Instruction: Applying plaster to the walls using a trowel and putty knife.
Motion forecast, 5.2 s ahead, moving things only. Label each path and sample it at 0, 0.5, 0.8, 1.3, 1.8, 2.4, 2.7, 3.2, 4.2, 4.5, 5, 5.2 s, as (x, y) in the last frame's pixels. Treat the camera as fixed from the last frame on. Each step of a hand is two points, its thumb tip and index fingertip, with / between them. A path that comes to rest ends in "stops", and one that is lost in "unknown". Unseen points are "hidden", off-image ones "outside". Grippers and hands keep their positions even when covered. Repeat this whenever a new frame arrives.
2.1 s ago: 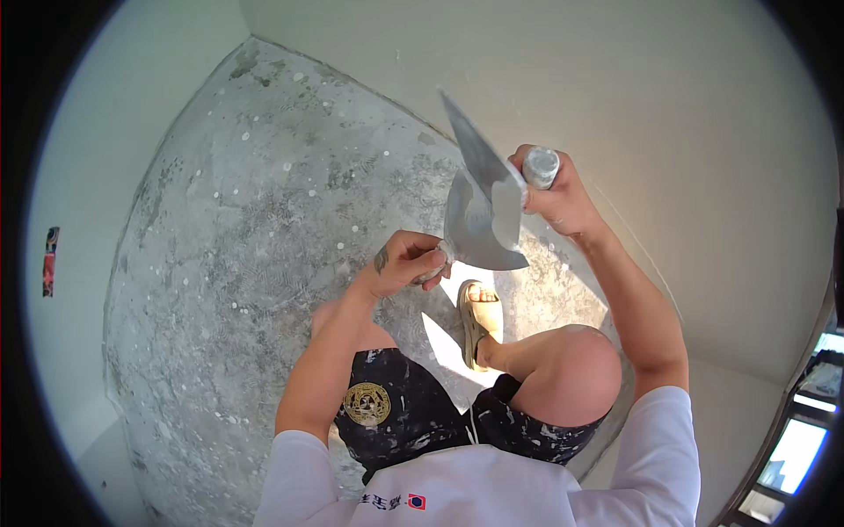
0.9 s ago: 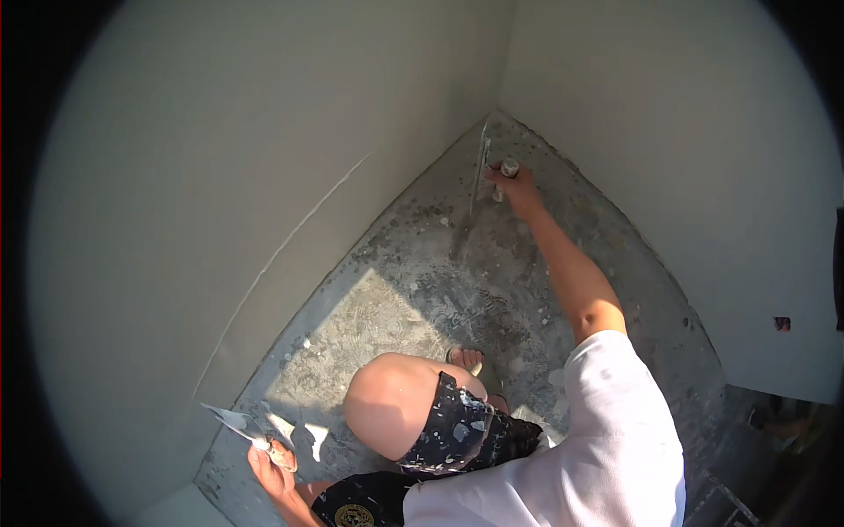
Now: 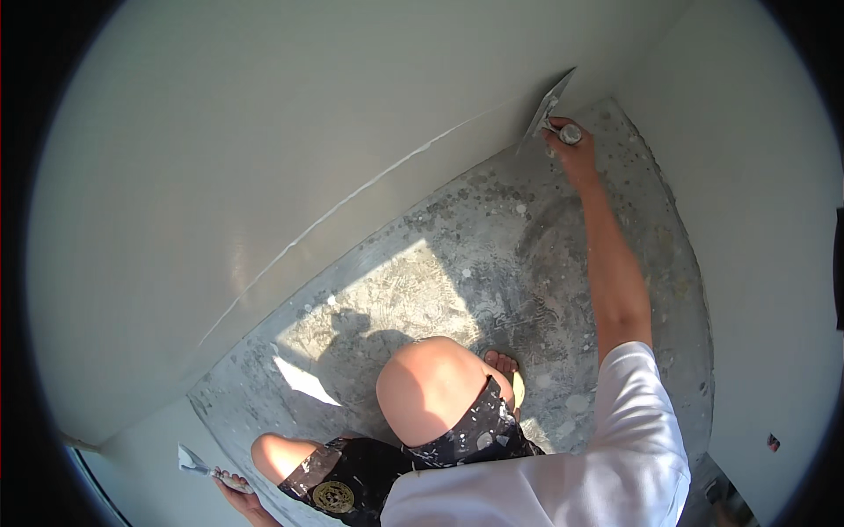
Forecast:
rectangular steel plastering trowel: (550, 104) (333, 241) (270, 297) (213, 350) (206, 409) (204, 390) (316, 316) (607, 105) (337, 225) (263, 282) (214, 350) (214, 348)
wide-blade putty knife: (202, 466) (241, 452) (257, 476) (301, 515) (278, 483) (227, 392) (228, 394) (212, 404) (235, 412) (251, 425) (270, 451) (258, 421)
left hand: (212, 477)/(215, 467) (251, 464)/(254, 455) (266, 488)/(269, 479) (306, 521)/(308, 514) (282, 492)/(287, 487) (230, 413)/(245, 415) (231, 408)/(243, 399) (230, 412)/(238, 408) (248, 423)/(252, 414) (261, 436)/(265, 428) (276, 459)/(281, 453) (265, 435)/(272, 433)
right hand: (545, 134)/(549, 124) (337, 266)/(345, 246) (276, 318)/(279, 301) (223, 366)/(221, 352) (212, 408)/(206, 401) (202, 391)/(204, 384) (328, 322)/(335, 305) (609, 116)/(615, 122) (338, 247)/(348, 228) (267, 300)/(273, 287) (220, 353)/(221, 344) (218, 355)/(215, 347)

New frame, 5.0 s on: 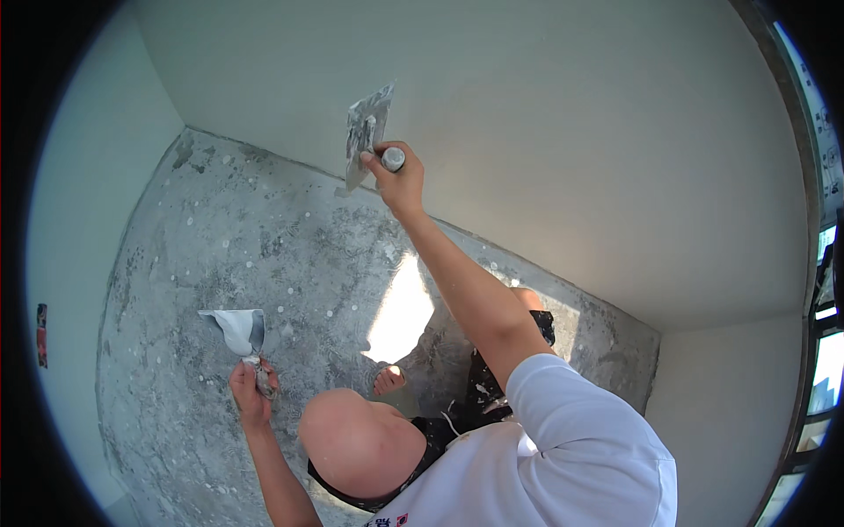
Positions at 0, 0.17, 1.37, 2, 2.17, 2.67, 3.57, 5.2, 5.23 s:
rectangular steel plastering trowel: (367, 136) (455, 165) (753, 326) (625, 163) (508, 143) (197, 181) (152, 141) (123, 132) (124, 132)
wide-blade putty knife: (243, 335) (293, 288) (297, 190) (256, 186) (240, 186) (161, 188) (79, 138) (65, 170) (66, 171)
left hand: (246, 359)/(260, 354) (285, 320)/(298, 326) (295, 229)/(308, 222) (244, 227)/(261, 222) (222, 225)/(237, 227) (146, 229)/(160, 230) (77, 171)/(73, 159) unknown
right hand: (372, 152)/(387, 147) (447, 180)/(452, 164) (755, 334)/(753, 331) (631, 185)/(630, 185) (519, 151)/(529, 142) (210, 166)/(222, 181) (160, 162)/(151, 145) (122, 145)/(116, 122) (123, 145)/(116, 122)

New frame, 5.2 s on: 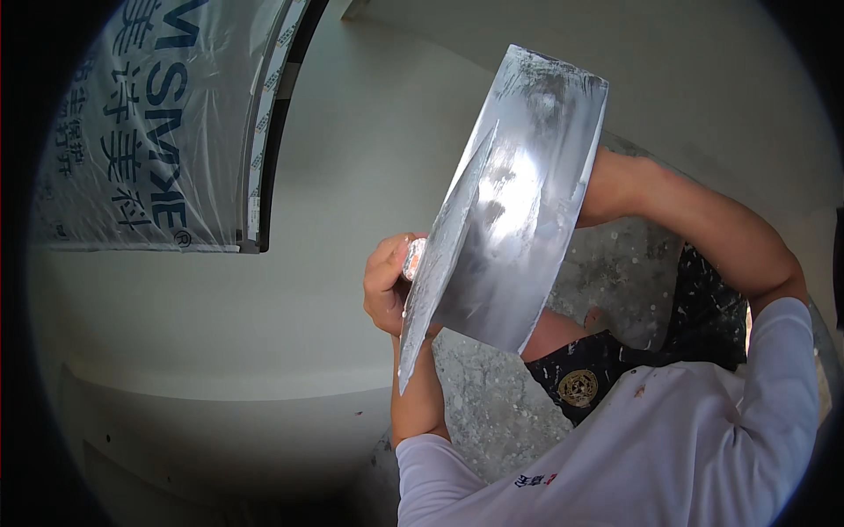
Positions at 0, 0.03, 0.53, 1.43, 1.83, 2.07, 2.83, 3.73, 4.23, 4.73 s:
rectangular steel plastering trowel: (521, 198) (525, 199) (620, 136) outside hidden hidden hidden (727, 123) (715, 155) (660, 29)
wide-blade putty knife: (439, 260) (446, 264) (470, 146) (568, 130) (588, 131) (611, 135) (706, 135) (606, 78) (650, 96) (666, 118)
left hand: (437, 258)/(400, 239) (443, 264)/(403, 244) (478, 185)/(477, 182) (563, 158)/(566, 159) (577, 156)/(582, 158) (597, 161)/(601, 162) (682, 157)/(688, 165) (604, 117)/(602, 115) (616, 112)/(613, 96) (665, 156)/(664, 155)
right hand: (526, 214)/(499, 184) (529, 216)/(501, 186) (623, 165)/(611, 140) outside unknown

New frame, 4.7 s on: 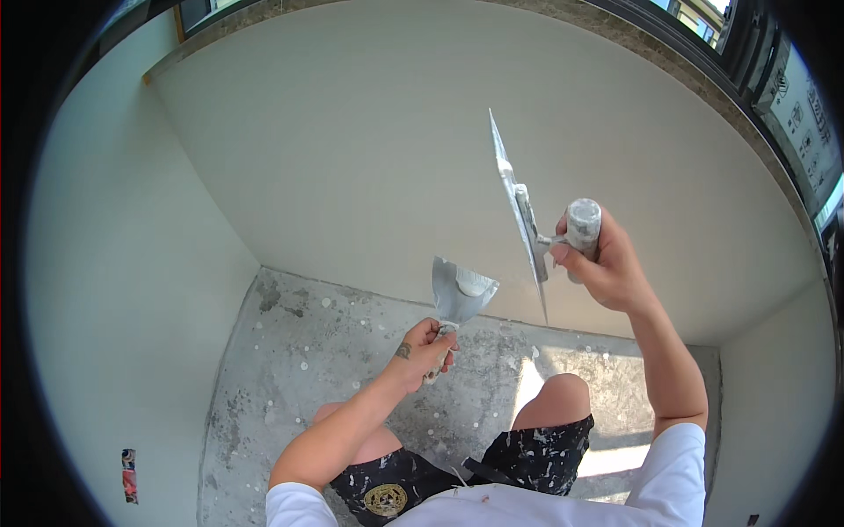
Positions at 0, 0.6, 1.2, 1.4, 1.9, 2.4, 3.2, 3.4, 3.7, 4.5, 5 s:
rectangular steel plastering trowel: (522, 215) (480, 46) (489, 73) (586, 82) (655, 221) (525, 156) (606, 89) (684, 128) (707, 243) (520, 348) (516, 356)
wide-blade putty knife: (458, 296) (475, 299) (474, 298) (471, 302) (505, 322) (467, 290) (492, 309) (499, 312) (517, 321) (491, 293) (413, 289)
left hand: (453, 333)/(448, 332) (466, 346)/(464, 341) (465, 342)/(465, 340) (464, 346)/(464, 345) (466, 350)/(477, 359) (439, 330)/(458, 343) (459, 347)/(471, 365) (465, 347)/(476, 365) (480, 353)/(490, 366) (455, 331)/(457, 313) (405, 338)/(406, 330)
right hand: (556, 244)/(563, 223) (532, 66)/(533, 44) (556, 78)/(558, 55) (634, 111)/(644, 92) (662, 240)/(675, 242) (551, 182)/(581, 175) (627, 108)/(661, 108) (710, 155)/(729, 157) (739, 260)/(729, 262) (512, 347)/(498, 346) (518, 353)/(506, 350)

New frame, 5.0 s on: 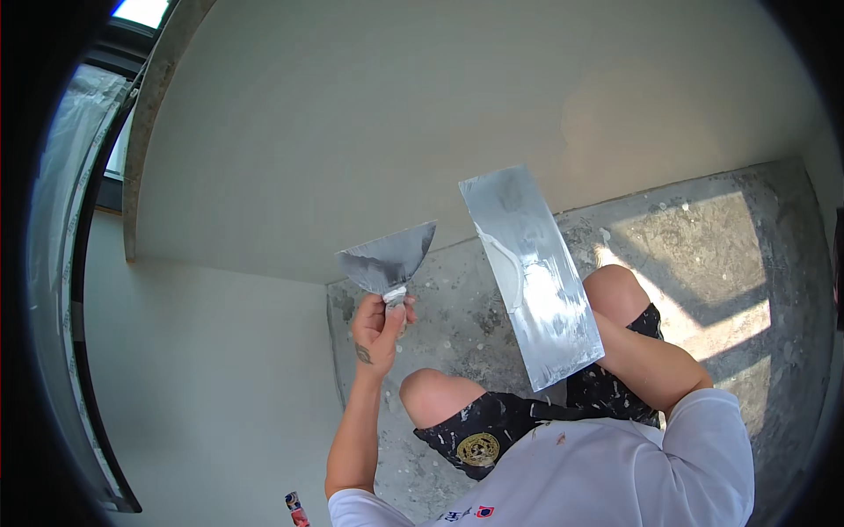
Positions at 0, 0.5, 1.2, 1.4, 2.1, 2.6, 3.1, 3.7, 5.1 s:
rectangular steel plastering trowel: (531, 277) (561, 229) (520, 330) (508, 334) (523, 341) (618, 222) outside outside (421, 190)
wide-blade putty knife: (390, 262) (456, 317) (366, 258) (392, 280) (423, 272) (441, 256) (466, 268) (459, 274) (336, 234)
left hand: (404, 310)/(404, 302) (434, 346)/(447, 355) (381, 304)/(384, 301) (395, 307)/(388, 295) (410, 291)/(390, 267) (431, 278)/(426, 269) (454, 290)/(448, 282) (449, 296)/(443, 289) (347, 286)/(361, 281)
right hand: (532, 273)/(518, 274) (535, 256)/(532, 253) (530, 286)/(512, 289) (531, 309)/(511, 306) (549, 340)/(514, 327) (639, 222)/(610, 211) unknown

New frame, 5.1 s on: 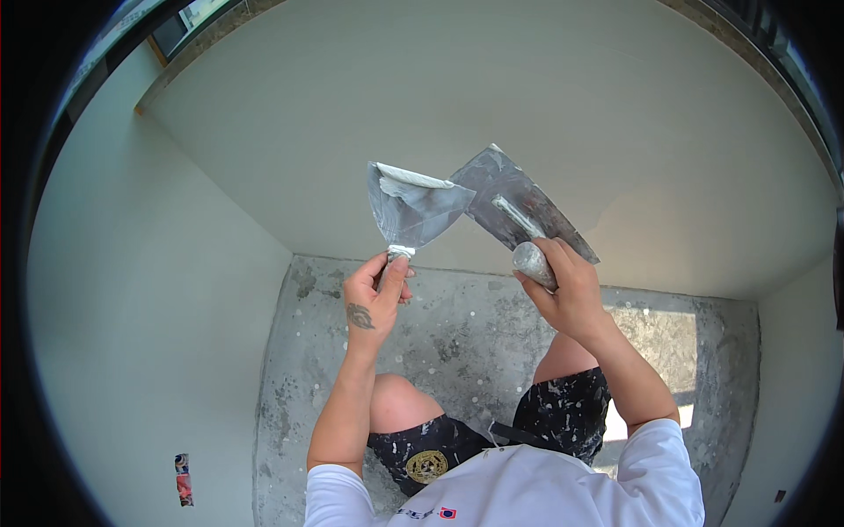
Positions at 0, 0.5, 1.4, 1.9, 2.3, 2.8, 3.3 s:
rectangular steel plastering trowel: (521, 211) (491, 102) (748, 110) (803, 188) (638, 275) (762, 166) (561, 68)
wide-blade putty knife: (413, 208) (365, 250) (415, 268) (465, 268) (608, 269) (468, 252) (396, 296)
left hand: (403, 259)/(409, 262) (364, 289)/(379, 288) (403, 293)/(414, 298) (454, 291)/(461, 298) (582, 279)/(586, 294) (441, 274)/(455, 283) (380, 325)/(391, 335)
right hand: (525, 276)/(533, 246) (478, 148)/(519, 132) (759, 138)/(772, 139) (808, 206)/(812, 213) (660, 288)/(659, 285) (762, 180)/(759, 182) (583, 92)/(601, 101)

